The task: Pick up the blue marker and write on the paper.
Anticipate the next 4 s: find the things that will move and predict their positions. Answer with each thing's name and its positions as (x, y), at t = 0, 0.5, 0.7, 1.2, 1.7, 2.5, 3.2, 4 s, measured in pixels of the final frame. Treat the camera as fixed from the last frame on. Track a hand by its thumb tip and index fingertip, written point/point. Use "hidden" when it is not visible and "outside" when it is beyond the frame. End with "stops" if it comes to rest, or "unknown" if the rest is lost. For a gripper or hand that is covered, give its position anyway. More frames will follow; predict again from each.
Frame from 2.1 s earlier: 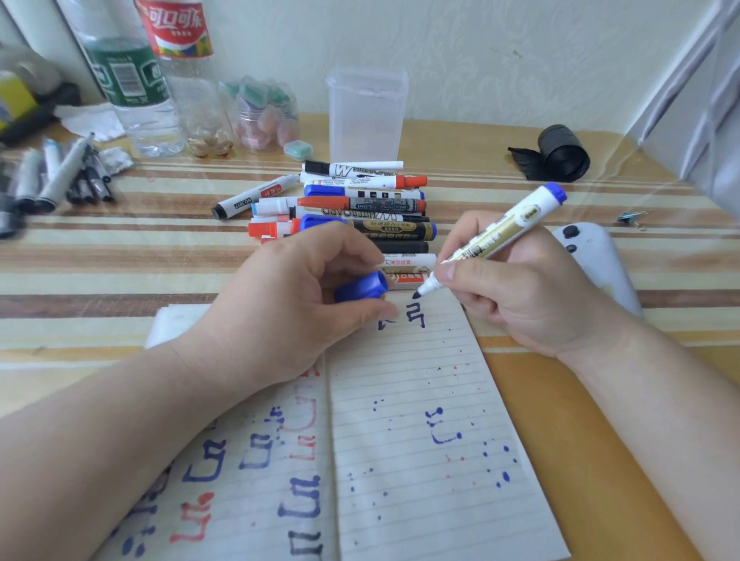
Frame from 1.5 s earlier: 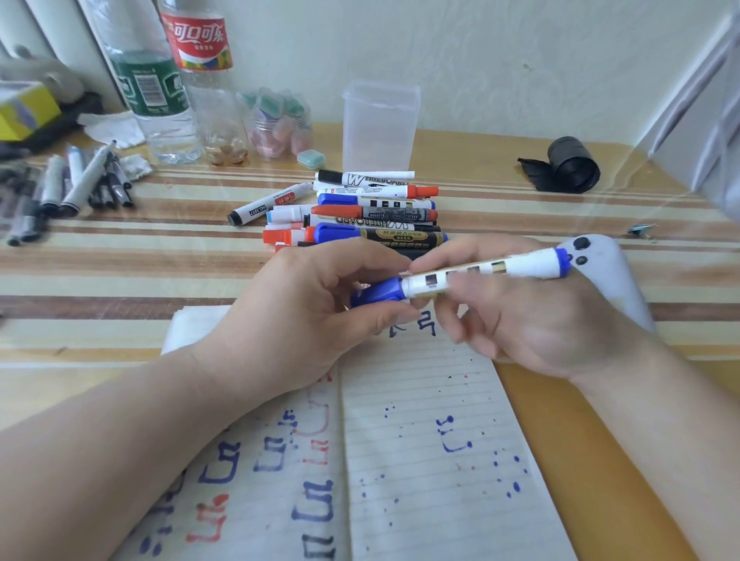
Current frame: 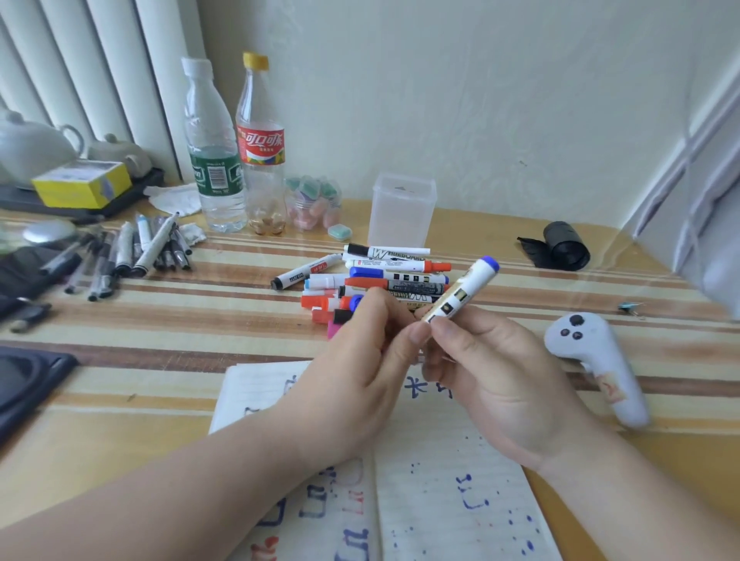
white marker with blue end: (449, 303) (451, 335) (436, 323) (471, 149) (395, 208) stops
white marker with blue end: (418, 338) (418, 338) (418, 338) (418, 338) (418, 338) (453, 325) (467, 324) (531, 329)
blue marker cap: (449, 349) (515, 332) (473, 289) (498, 113) (390, 188) stops
left hand: (427, 324)/(412, 343) (429, 334)/(425, 328) (437, 351)/(413, 341) (388, 367)/(400, 346) (382, 365)/(404, 334) (432, 353)/(438, 329) (461, 354)/(470, 339) (406, 361)/(436, 330)
right hand: (430, 321)/(412, 324) (475, 335)/(466, 328) (450, 318)/(452, 305) (482, 133)/(506, 94) (450, 158)/(456, 140) (441, 342)/(426, 322) (472, 319)/(465, 334) (493, 363)/(495, 357)

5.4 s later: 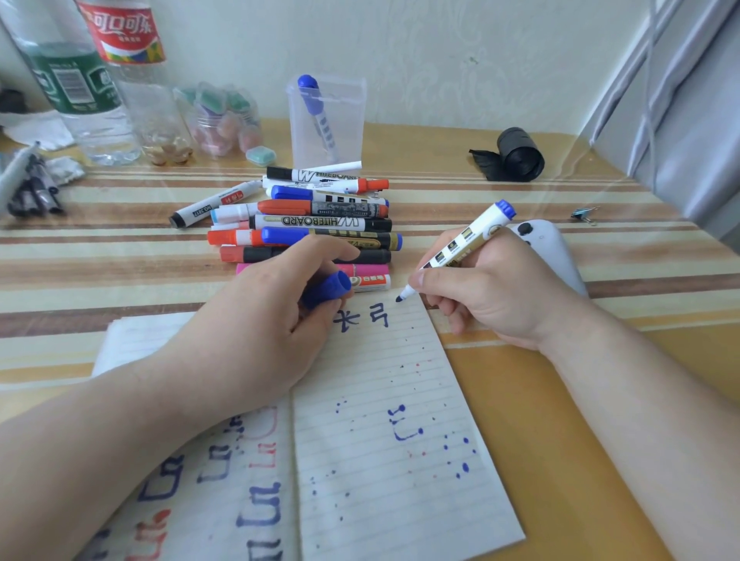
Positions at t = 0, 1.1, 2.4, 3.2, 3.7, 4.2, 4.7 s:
left hand: (337, 299)/(359, 255) (332, 302)/(356, 263) (332, 300)/(354, 266) stops
right hand: (413, 278)/(422, 288) (420, 272)/(436, 286) (418, 277)/(434, 291) (411, 286)/(425, 293) (413, 287)/(426, 294) (421, 282)/(438, 288) (423, 289)/(437, 293)

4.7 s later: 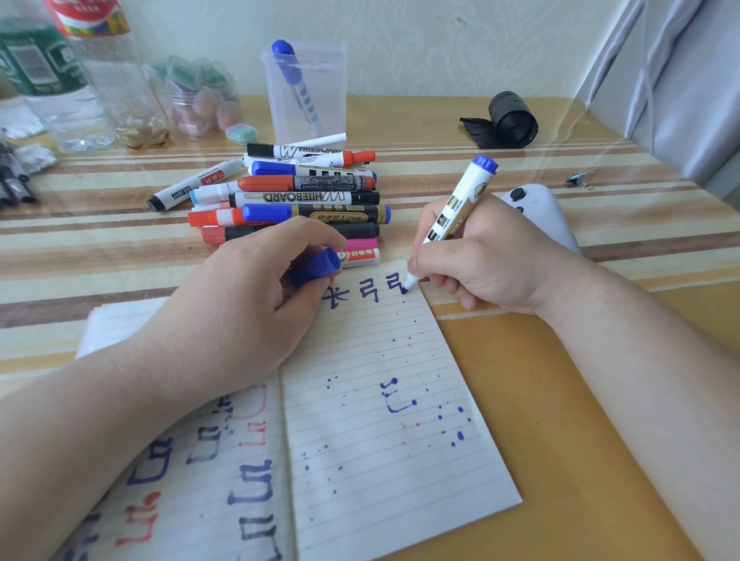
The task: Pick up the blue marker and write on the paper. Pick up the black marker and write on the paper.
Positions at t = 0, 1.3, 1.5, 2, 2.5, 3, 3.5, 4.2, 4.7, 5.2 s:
white marker with blue end: (450, 219) (443, 217) (422, 237) (367, 233) (352, 260) (349, 260) (344, 214) (367, 172) outside (297, 77)
blue marker cap: (316, 266) (329, 273) (336, 263) (281, 240) (290, 256) (286, 255) (327, 235) (381, 207) outside (263, 30)
left hand: (320, 278)/(340, 245) (333, 285)/(339, 256) (343, 272)/(348, 242) (332, 233)/(329, 239) (283, 190)/(287, 253) (282, 188)/(270, 248) (352, 270)/(315, 275) (294, 238)/(280, 206) (295, 264)/(293, 249) (282, 255)/(287, 244)
right hand: (413, 261)/(428, 265) (400, 243)/(390, 235) (401, 235)/(362, 241) (400, 223)/(413, 224) (362, 222)/(383, 260) (343, 222)/(379, 255) (321, 254)/(316, 245) (357, 200)/(344, 162) outside (320, 20)/outside

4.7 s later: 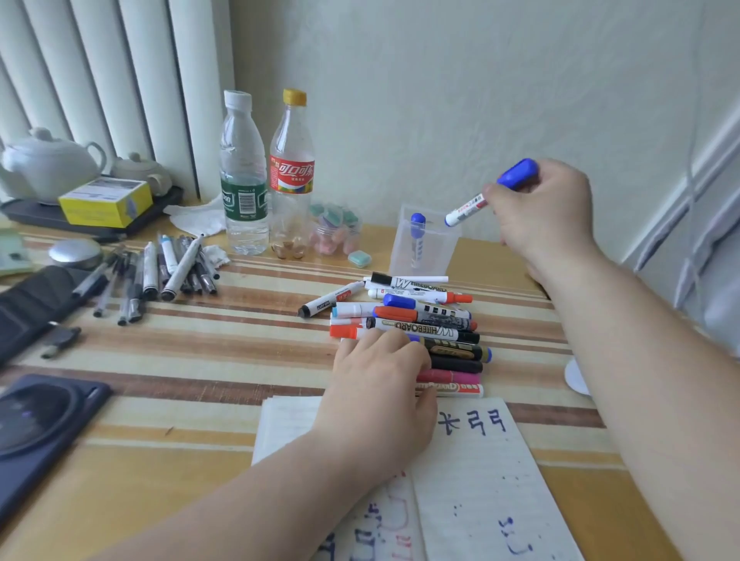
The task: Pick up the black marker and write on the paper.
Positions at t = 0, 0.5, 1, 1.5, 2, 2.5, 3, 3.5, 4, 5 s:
white marker with blue end: (489, 194) (422, 237) stops
black and gold marker with blue end: (445, 350) (445, 350) (445, 350) (460, 345) (486, 355) (559, 339) (503, 376) (489, 395) (477, 393) (477, 391)
blue marker cap: (518, 175) (419, 217) stops
slim blue marker cap: (411, 347) (411, 347) (411, 347) (427, 354) (424, 368) (420, 385) (390, 402) (387, 370) (392, 393) (380, 392)
left hand: (424, 391)/(421, 377) (415, 382)/(418, 372) (393, 360)/(401, 329) (433, 360)/(437, 344) (464, 379)/(463, 380) (448, 325)/(452, 337) (383, 396)/(421, 401) (402, 372)/(404, 350) (421, 392)/(424, 384) (405, 396)/(412, 394)
right hand: (490, 188)/(500, 196) (459, 215)/(464, 203) (470, 370)/(476, 339) (490, 328)/(494, 323) (462, 350)/(464, 378) (527, 320)/(535, 352) (460, 404)/(462, 404) (449, 419)/(441, 415) (436, 416)/(443, 423) (436, 409)/(450, 423)

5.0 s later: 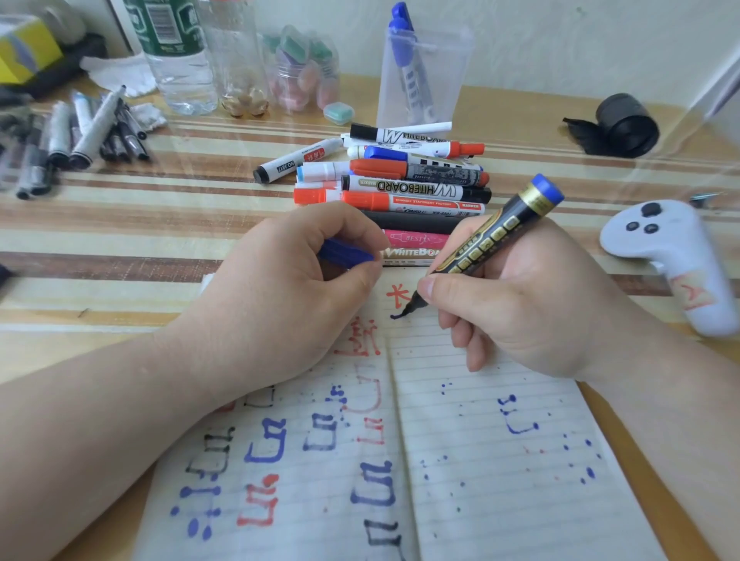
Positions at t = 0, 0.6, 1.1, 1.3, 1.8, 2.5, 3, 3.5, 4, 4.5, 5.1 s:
black and gold marker with blue end: (480, 245) (485, 247) (479, 252) (481, 250) (481, 255) (486, 253) (486, 259) (502, 238) (552, 206) (487, 241) (427, 269)
slim blue marker cap: (346, 254) (348, 259) (350, 261) (351, 262) (350, 262) (351, 263) (350, 264) (361, 256) (384, 251) (393, 273) (361, 256)
left hand: (381, 259)/(390, 255) (383, 269)/(392, 259) (384, 271)/(393, 261) (387, 271)/(394, 264) (387, 271)/(394, 266) (388, 273)/(395, 266) (389, 273)/(393, 271) (397, 270)/(394, 250) (408, 267)/(406, 227) (419, 282)/(428, 265) (360, 182)/(367, 255)
right hand: (425, 276)/(443, 292) (428, 285)/(442, 298) (417, 290)/(428, 299) (424, 289)/(435, 296) (418, 293)/(429, 296) (421, 296)/(439, 301) (425, 304)/(443, 311) (438, 279)/(446, 288) (472, 231)/(473, 234) (475, 226)/(427, 247) (430, 276)/(434, 284)

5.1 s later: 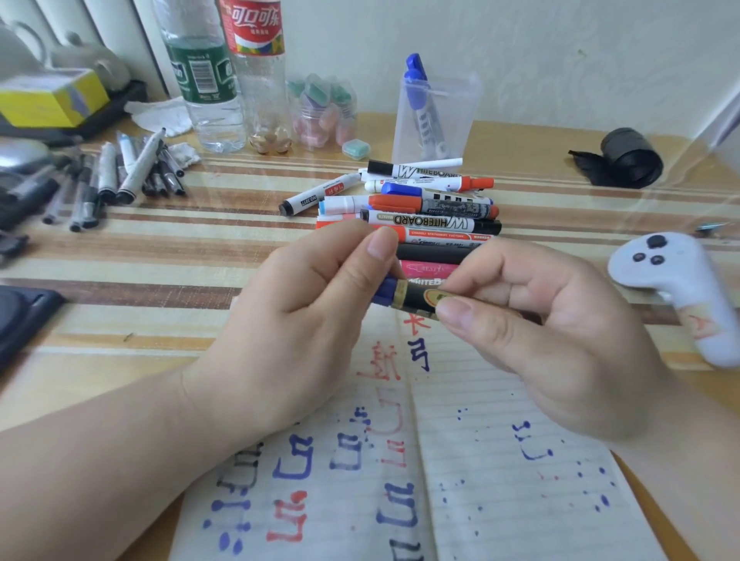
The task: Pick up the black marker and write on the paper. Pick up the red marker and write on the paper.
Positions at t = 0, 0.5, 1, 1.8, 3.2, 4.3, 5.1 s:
black and gold marker with blue end: (445, 303) (464, 283) (489, 253) (542, 160) (460, 102) stops
white and red marker: (428, 286) (428, 286) (428, 286) (428, 286) (424, 284) (456, 255) (459, 256)
slim blue marker cap: (386, 291) (369, 272) (410, 289) (611, 118) (473, 64) stops
left hand: (386, 227)/(389, 288) (418, 260)/(397, 279) (430, 320)/(425, 276) (412, 304)/(404, 277) (376, 293)/(388, 269) (421, 284)/(431, 262) (448, 287)/(459, 243)
right hand: (447, 309)/(451, 315) (475, 266)/(487, 275) (446, 269)/(424, 275) (580, 127)/(586, 124) (452, 283)/(452, 271) (471, 254)/(466, 254) (483, 233)/(455, 249)

